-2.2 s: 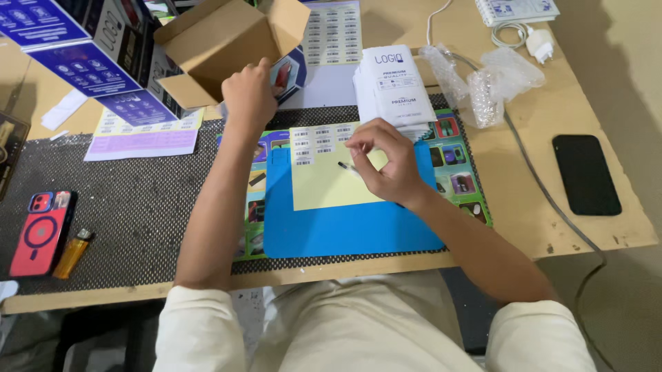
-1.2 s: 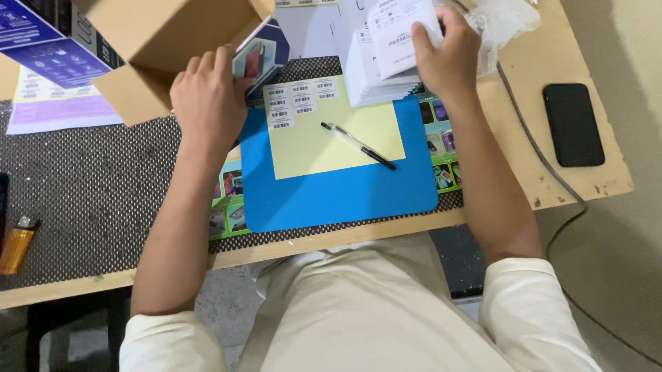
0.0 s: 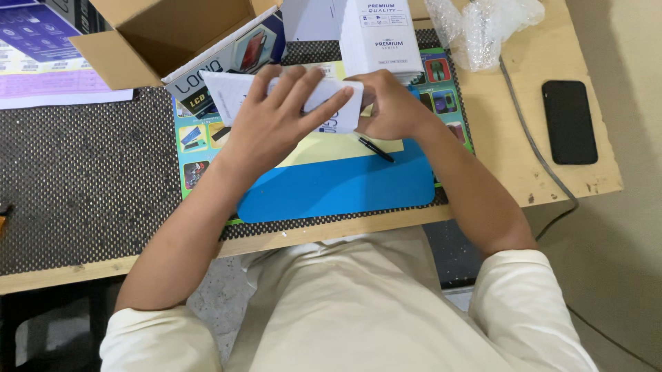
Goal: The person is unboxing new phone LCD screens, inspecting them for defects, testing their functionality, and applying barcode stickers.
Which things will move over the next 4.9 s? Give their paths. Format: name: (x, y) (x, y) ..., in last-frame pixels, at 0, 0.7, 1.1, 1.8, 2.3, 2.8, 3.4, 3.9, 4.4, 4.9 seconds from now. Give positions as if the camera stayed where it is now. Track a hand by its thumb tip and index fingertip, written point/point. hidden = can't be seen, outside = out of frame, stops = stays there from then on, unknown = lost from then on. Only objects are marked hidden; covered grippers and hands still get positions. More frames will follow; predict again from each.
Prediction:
white LOGIQ sleeve: (284, 101) (239, 127) stops
phone LCD with orange flex cable: hidden (361, 84) (310, 46) (343, 45) (331, 49) (335, 46) (393, 10) (351, 27) (328, 45) (311, 102)
left hand: (313, 98)/(347, 89) (333, 119)/(332, 118) (295, 82)/(307, 69) (327, 133)/(314, 171) (325, 132)/(330, 144) (334, 122)/(338, 106) (339, 140)/(341, 125) (334, 158)/(334, 139) (320, 110)/(339, 108) (316, 116)/(317, 114)
right hand: (338, 124)/(328, 97) (377, 45)/(393, 84) (332, 100)/(324, 82) (369, 79)/(354, 49) (358, 77)/(341, 59) (358, 73)/(346, 51) (417, 16)/(410, 21) (365, 56)/(357, 43) (348, 76)/(332, 59) (338, 94)/(315, 115)

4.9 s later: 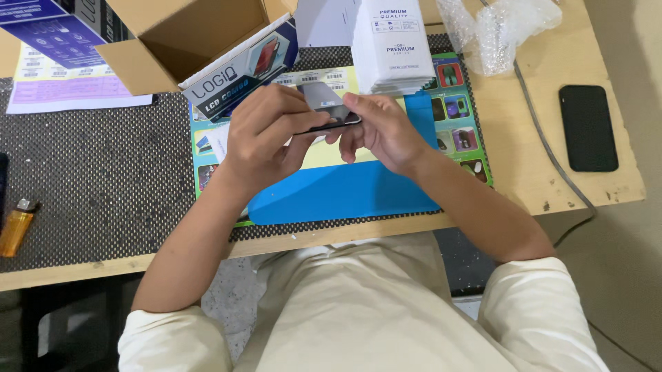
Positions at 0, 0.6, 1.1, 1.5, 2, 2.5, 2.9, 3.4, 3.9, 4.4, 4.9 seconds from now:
phone LCD with orange flex cable: (323, 106) (298, 49) (359, 58) (325, 17) (299, 29) (316, 39) (278, 33) (335, 99) (334, 92) (345, 66) (345, 87)
clear LOGIQ protective film: hidden (298, 49) (359, 58) (302, 89) (345, 66) (329, 91) (303, 72) (340, 84) (333, 74) (348, 63) (344, 75)
left hand: (328, 120)/(328, 119) (225, 60)/(226, 86) (341, 119)/(326, 63) (296, 76)/(286, 58) (292, 85)/(277, 64) (276, 105)/(260, 47) (260, 86)/(247, 22) (293, 106)/(299, 102) (265, 71)/(298, 74) (275, 64)/(303, 73) (278, 71)/(306, 84)
right hand: (349, 99)/(327, 120) (362, 69)/(364, 68) (385, 38)/(398, 42) (327, 133)/(333, 131) (423, 40)/(427, 31) (421, 73)/(418, 67) (381, 67)/(379, 69) (400, 43)/(391, 32) (414, 49)/(422, 61) (431, 34)/(432, 51) (432, 42)/(431, 44)

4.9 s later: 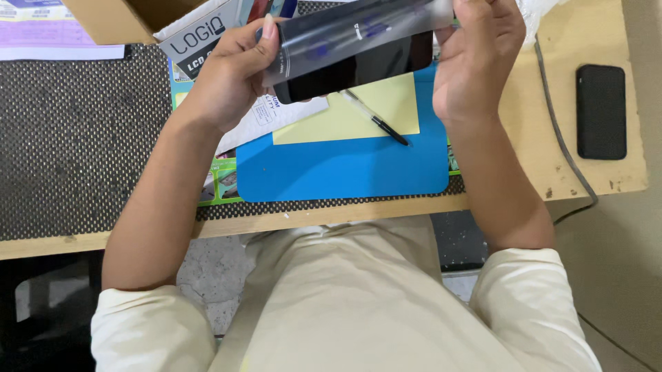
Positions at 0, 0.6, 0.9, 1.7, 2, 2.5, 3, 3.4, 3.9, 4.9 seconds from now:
phone LCD with orange flex cable: (354, 52) outside (357, 0) outside (363, 34) (361, 51) outside (262, 6) (266, 7) outside
clear LOGIQ protective film: (354, 36) outside (357, 0) outside (363, 34) hidden hidden hidden hidden hidden
left hand: (275, 26)/(307, 45) (247, 5)/outside (285, 30)/outside (253, 19)/outside (274, 16)/(326, 12) (328, 86)/(346, 63) (251, 7)/outside (248, 16)/outside (253, 17)/outside (267, 20)/outside
right hand: (461, 2)/(459, 4) outside (320, 110)/(302, 61) outside (426, 2)/outside outside (329, 69)/(331, 64) (337, 67)/(328, 66) (324, 68)/(327, 63) (337, 18)/(348, 22)

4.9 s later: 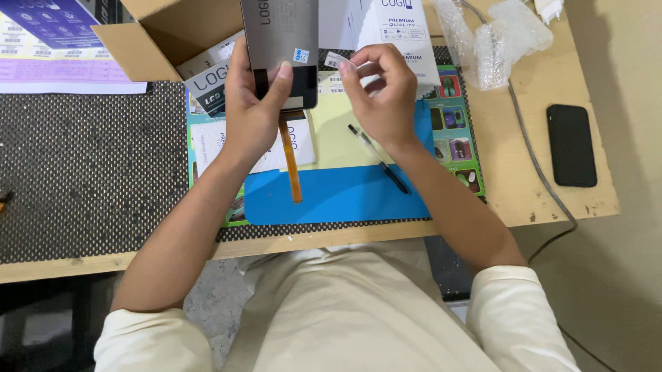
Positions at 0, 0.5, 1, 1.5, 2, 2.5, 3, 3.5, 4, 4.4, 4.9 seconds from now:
phone LCD with orange flex cable: (281, 41) (341, 58) (310, 93) (295, 84) (314, 102) (344, 132) (335, 146) stops
small white barcode sticker: (337, 61) (334, 75) (317, 98) (300, 82) (317, 106) (346, 135) (332, 146) stops
black and clear pen: (378, 158) (378, 158) (378, 158) (381, 163) (430, 113) (416, 121) (394, 122) (385, 122) stops
left hand: (286, 65)/(276, 31) (333, 106)/(328, 73) (312, 85)/(317, 75) (308, 84)/(301, 88) (313, 85)/(320, 97) (342, 119)/(324, 99) (319, 131)/(288, 111) (325, 147)/(308, 114) stops
right hand: (344, 63)/(353, 67) (339, 75)/(374, 81) (340, 77)/(332, 86) (381, 173)/(386, 152) (416, 124)/(420, 127) (358, 133)/(373, 128) (346, 124)/(365, 134) stops

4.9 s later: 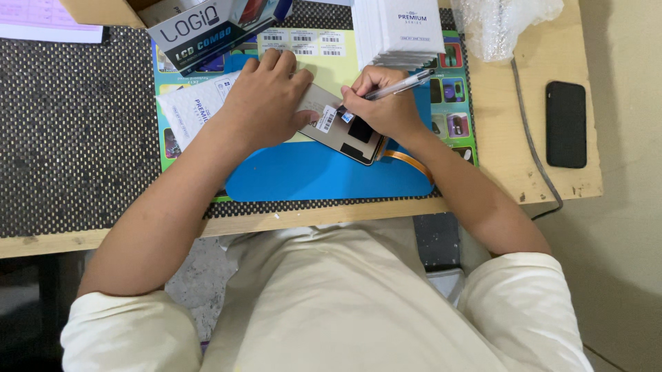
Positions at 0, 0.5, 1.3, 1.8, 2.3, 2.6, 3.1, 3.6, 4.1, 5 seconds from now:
open LOGIQ cardboard box: (181, 16) (181, 16) (181, 16) (181, 16) (181, 16) (181, 16) (181, 16) (181, 16) (181, 16) outside
white LOGIQ sleeve: (202, 106) (202, 106) (202, 106) (244, 85) (308, 81) (307, 79) (328, 63) outside outside outside
phone LCD with orange flex cable: (331, 121) (331, 121) (356, 124) (447, 71) (421, 25) (416, 26) hidden hidden hidden hidden
small white barcode sticker: (327, 119) (325, 121) (354, 131) (446, 69) (425, 23) (421, 26) hidden hidden hidden hidden
black and clear pen: (389, 90) (409, 78) (415, 91) (420, 102) stops
second white LOGIQ sleeve: (410, 14) (410, 14) (410, 14) (410, 14) (410, 14) (410, 14) (410, 14) (410, 14) (410, 14) outside
left hand: (318, 117)/(303, 77) (318, 121)/(295, 79) (354, 92)/(335, 66) (301, 109)/(272, 50) (364, 104)/(325, 19) (364, 101)/(326, 15) (355, 106)/(322, 3) outside outside outside
right hand: (342, 89)/(358, 103) (365, 82)/(381, 95) (364, 122)/(344, 84) (462, 53)/outside (438, 42)/(500, 12) (439, 44)/(502, 17) (360, 90)/(376, 73) (475, 22)/(479, 4) (440, 23)/(449, 3) (424, 33)/(438, 6)

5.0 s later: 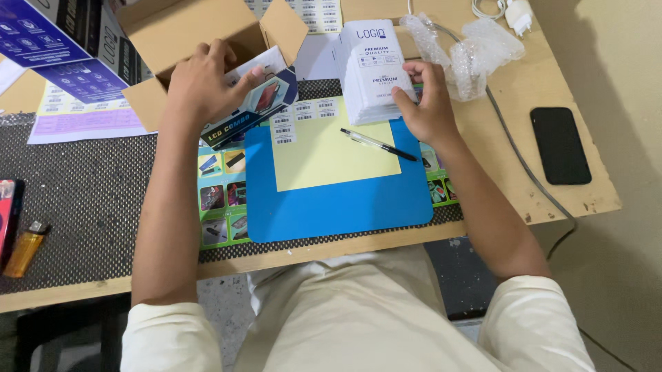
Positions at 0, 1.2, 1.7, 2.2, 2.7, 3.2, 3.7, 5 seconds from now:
white LOGIQ sleeve: (253, 68) (239, 87) stops
second white LOGIQ sleeve: (379, 64) (345, 67) (324, 124) (315, 124) (281, 149) stops
second phone LCD with orange flex cable: hidden hidden hidden (392, 84) (374, 133) (364, 85) (358, 96) (353, 97)
left hand: (262, 68)/(232, 59) (330, 151)/(279, 60) (338, 145)/(321, 99) (326, 151)/(324, 103) (351, 162)/(351, 152) (355, 174)/(346, 130) (340, 161)/(354, 156) (345, 159)/(351, 150)
right hand: (396, 91)/(404, 69) (380, 117)/(385, 94) (386, 129)/(361, 113) (436, 75)/(441, 73) (404, 94)/(384, 106) (367, 142)/(359, 132) (370, 140)/(363, 144) (366, 139)/(356, 145)

